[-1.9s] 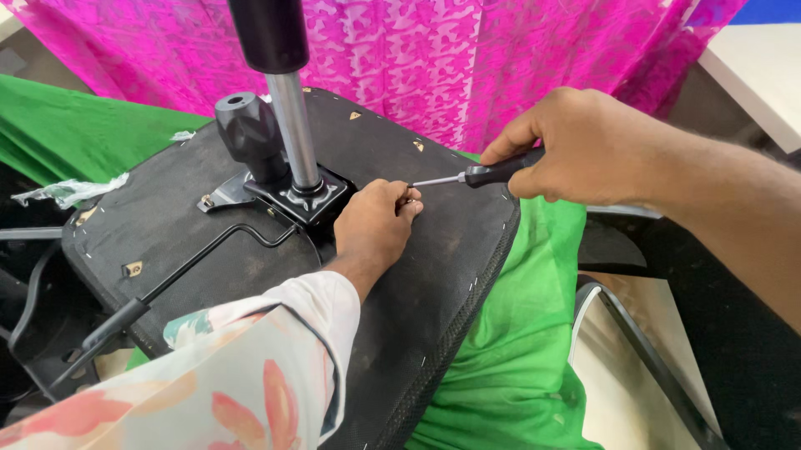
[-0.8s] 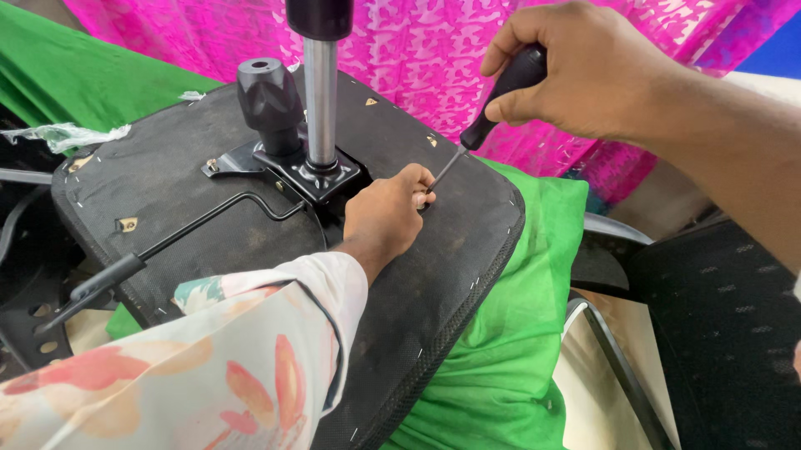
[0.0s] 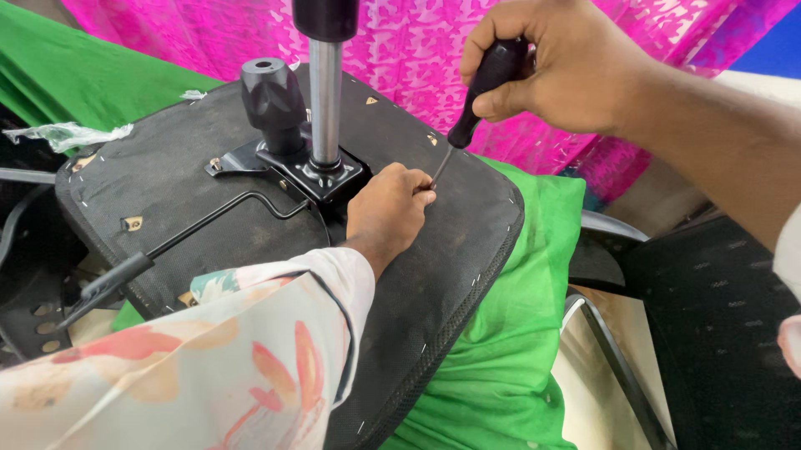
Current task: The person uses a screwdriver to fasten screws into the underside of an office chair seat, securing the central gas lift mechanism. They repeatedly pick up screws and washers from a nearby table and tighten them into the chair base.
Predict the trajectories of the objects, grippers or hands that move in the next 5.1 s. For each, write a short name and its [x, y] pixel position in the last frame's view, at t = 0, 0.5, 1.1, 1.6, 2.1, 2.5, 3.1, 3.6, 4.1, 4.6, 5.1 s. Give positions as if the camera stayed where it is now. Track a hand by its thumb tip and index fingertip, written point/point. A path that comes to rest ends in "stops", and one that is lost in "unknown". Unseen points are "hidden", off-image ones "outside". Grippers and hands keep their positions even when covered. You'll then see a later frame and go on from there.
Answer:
black-handled screwdriver: [468, 122] [471, 119] [465, 115] [470, 111] [459, 116] [451, 116] [442, 115] [456, 120] [455, 118] [446, 115] [445, 113]
left hand: [431, 192]/[428, 188] [428, 193]/[424, 188] [418, 194]/[423, 183] [423, 194]/[426, 188] [418, 198]/[423, 192] [417, 193]/[422, 192] [412, 197]/[418, 187] stops
right hand: [480, 109]/[470, 77] [469, 73]/[489, 62] [472, 39]/[502, 60] [489, 33]/[514, 55] [472, 49]/[485, 58] [470, 49]/[467, 42] [459, 56]/[466, 49] [458, 62]/[468, 56] [468, 49]/[488, 56] [474, 39]/[483, 35] [463, 50]/[476, 35]

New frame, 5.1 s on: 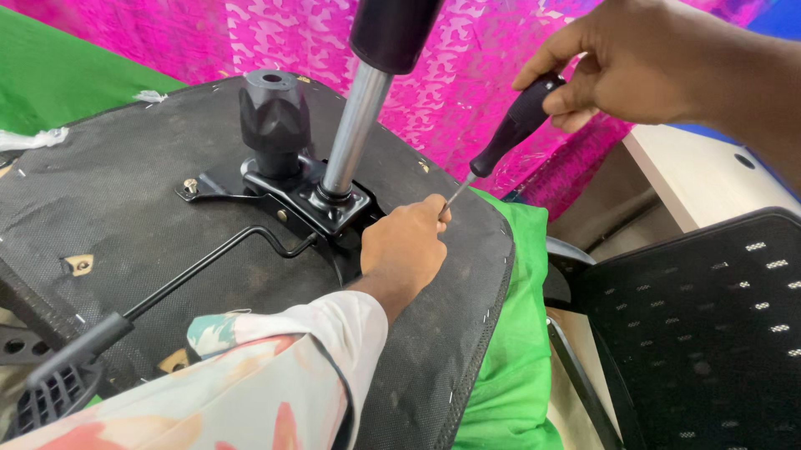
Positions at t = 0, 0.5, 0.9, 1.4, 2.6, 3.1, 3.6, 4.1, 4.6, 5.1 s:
left hand: [434, 234]/[440, 221] [439, 224]/[443, 224] [441, 222]/[445, 223] [440, 222]/[441, 227] [435, 220]/[437, 219] [434, 228]/[438, 223] [439, 221]/[437, 220] [442, 223]/[441, 219] stops
right hand: [528, 98]/[528, 82] [539, 104]/[517, 78] [539, 109]/[537, 91] [540, 97]/[537, 92] [534, 119]/[517, 99] [526, 101]/[530, 97] [528, 116]/[529, 97] [524, 104]/[529, 97] [523, 113]/[533, 109] [527, 104]/[560, 127]

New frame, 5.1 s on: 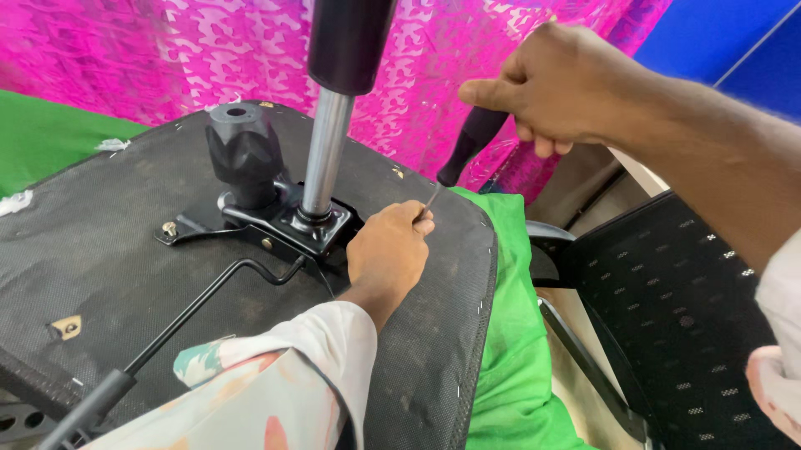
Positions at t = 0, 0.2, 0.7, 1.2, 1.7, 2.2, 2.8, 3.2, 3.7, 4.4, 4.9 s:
black-handled screwdriver: [457, 162] [456, 157] [455, 155] [457, 156] [456, 156] [442, 147] [438, 166] [440, 164] [429, 160] [434, 154] [434, 155]
left hand: [426, 220]/[425, 220] [422, 221]/[424, 224] [423, 218]/[426, 217] [426, 218]/[425, 213] [433, 216]/[427, 210] [419, 213]/[421, 211] [426, 193]/[426, 178] [419, 194]/[422, 186] [419, 199]/[425, 195] [416, 198]/[426, 198] [412, 198]/[420, 200]
right hand: [482, 97]/[517, 114] [472, 97]/[474, 87] [473, 87]/[488, 93] [482, 90]/[529, 105] [479, 98]/[514, 103] [477, 106]/[472, 75] [442, 109]/[514, 160] [452, 106]/[457, 91] [444, 102]/[482, 112] [461, 85]/[462, 71] [464, 75]/[479, 78]

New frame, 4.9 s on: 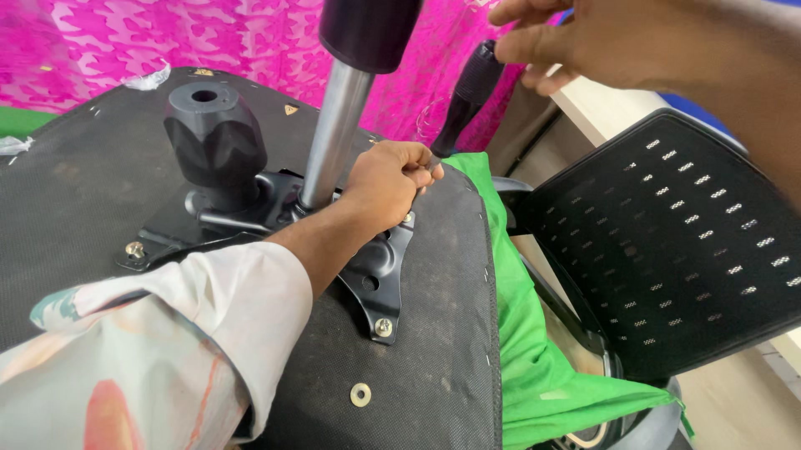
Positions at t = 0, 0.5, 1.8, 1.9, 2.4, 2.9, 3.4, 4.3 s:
black-handled screwdriver: [453, 130] [461, 138] [457, 142] [457, 146] [456, 138] [460, 134] [450, 138] [459, 140]
left hand: [426, 177]/[433, 177] [436, 183]/[439, 177] [449, 180]/[445, 181] [447, 181]/[445, 182] [441, 175]/[445, 178] [433, 174]/[442, 181] [437, 176]/[440, 172] [429, 196]/[427, 196]
right hand: [498, 41]/[504, 41] [507, 66]/[521, 54] [659, 154]/[631, 109] [660, 163]/[636, 113] [615, 162]/[597, 89] [501, 91]/[472, 70] [467, 76]/[486, 73] [490, 69]/[495, 60]

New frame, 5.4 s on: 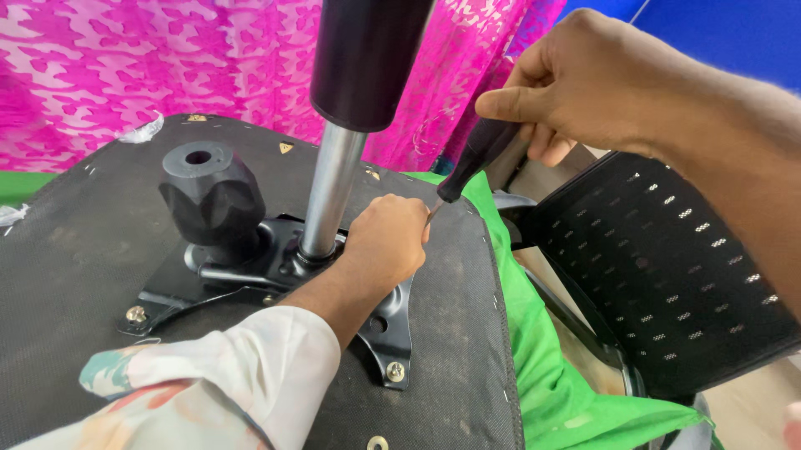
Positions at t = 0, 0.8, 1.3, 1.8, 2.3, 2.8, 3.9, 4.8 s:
right hand: [500, 112]/[526, 116] [517, 132]/[504, 98] [495, 116]/[516, 121] [481, 126]/[495, 125] [494, 123]/[484, 93] [494, 123]/[502, 115] [518, 137]/[509, 110] [492, 132]/[509, 120]

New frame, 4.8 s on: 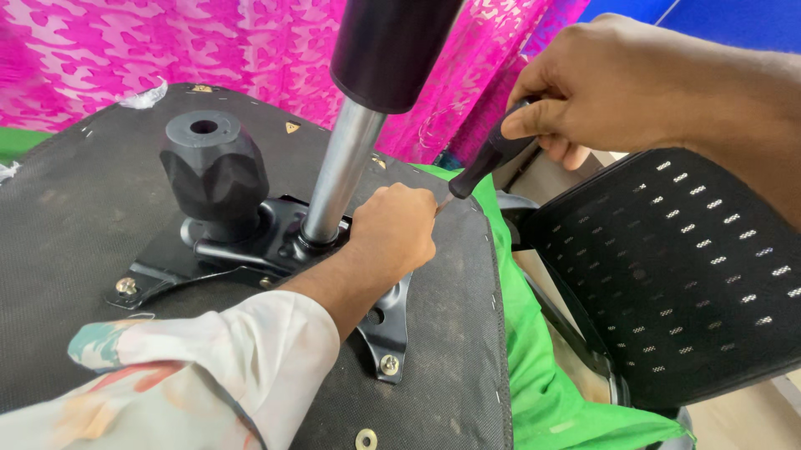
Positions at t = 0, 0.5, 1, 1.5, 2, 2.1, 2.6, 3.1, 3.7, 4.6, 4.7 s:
black-handled screwdriver: [473, 174] [474, 173] [478, 171] [477, 179] [478, 196] [480, 192] [482, 194] [483, 188] [479, 187] [479, 167] [480, 176]
left hand: [420, 229]/[419, 220] [420, 231]/[421, 216] [433, 222]/[429, 214] [425, 227]/[422, 220] [424, 234]/[423, 226] [425, 234]/[424, 224] [428, 231]/[424, 220] [432, 218]/[427, 215] [432, 223]/[429, 220] [435, 212]/[429, 208] [433, 215]/[428, 213]
right hand: [512, 128]/[528, 118] [506, 127]/[534, 123] [496, 184]/[479, 143] [507, 198]/[478, 161] [501, 202]/[500, 180] [507, 203]/[493, 178] [505, 204]/[477, 187] [526, 202]/[477, 186] [492, 212]/[452, 180] [521, 170]/[485, 155] [518, 178]/[491, 156]

